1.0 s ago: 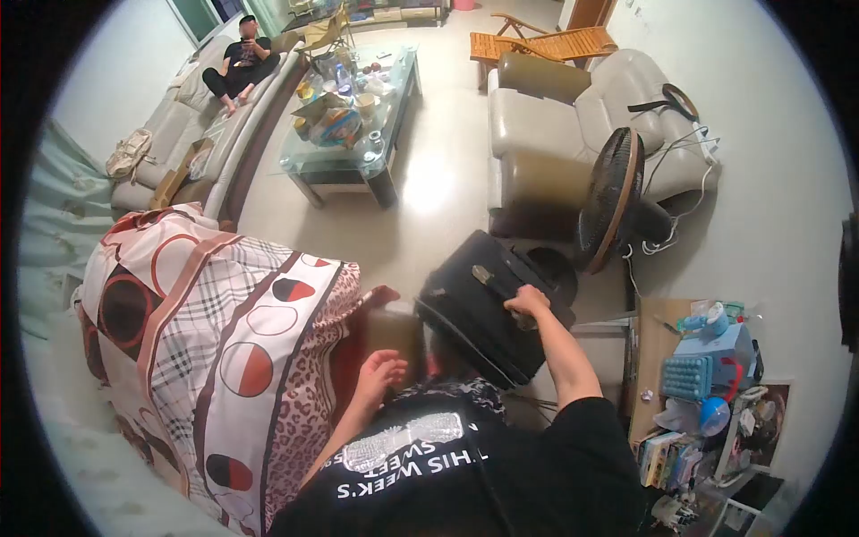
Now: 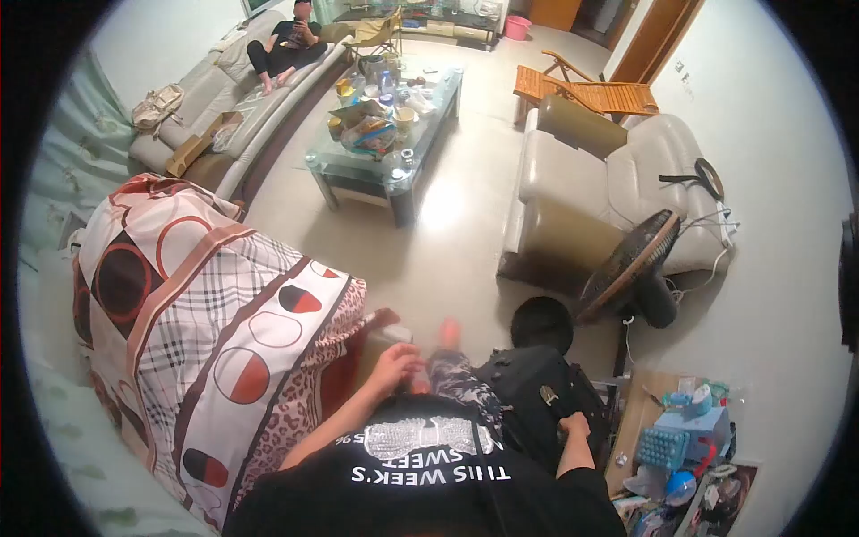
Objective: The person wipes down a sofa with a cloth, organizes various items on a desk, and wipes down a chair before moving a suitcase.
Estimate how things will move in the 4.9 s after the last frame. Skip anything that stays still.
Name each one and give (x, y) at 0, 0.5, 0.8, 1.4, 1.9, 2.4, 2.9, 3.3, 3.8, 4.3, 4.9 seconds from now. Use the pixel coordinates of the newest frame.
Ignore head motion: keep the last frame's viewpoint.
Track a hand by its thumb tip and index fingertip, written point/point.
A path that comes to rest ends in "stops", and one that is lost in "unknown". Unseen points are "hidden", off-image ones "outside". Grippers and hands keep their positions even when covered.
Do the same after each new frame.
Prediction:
grey cloth: hidden (635, 236) (635, 236) (630, 220) (539, 109) (529, 54) (512, 22) (521, 19) (516, 1) outside (554, 6)
left hand: (415, 357)/(418, 351) (480, 248)/(481, 248) (519, 202)/(522, 202) (475, 87)/(476, 88) (486, 64)/(487, 65) (501, 37)/(501, 38) (503, 14)/(502, 16) (512, 6)/(512, 7) outside outside outside
right hand: (563, 424)/(573, 420) (549, 399)/(552, 400) (572, 358)/(573, 359) (550, 216)/(553, 217) (541, 81)/(543, 88) (529, 42)/(531, 43) (521, 19)/(525, 18) (525, 12)/(530, 13) outside outside outside

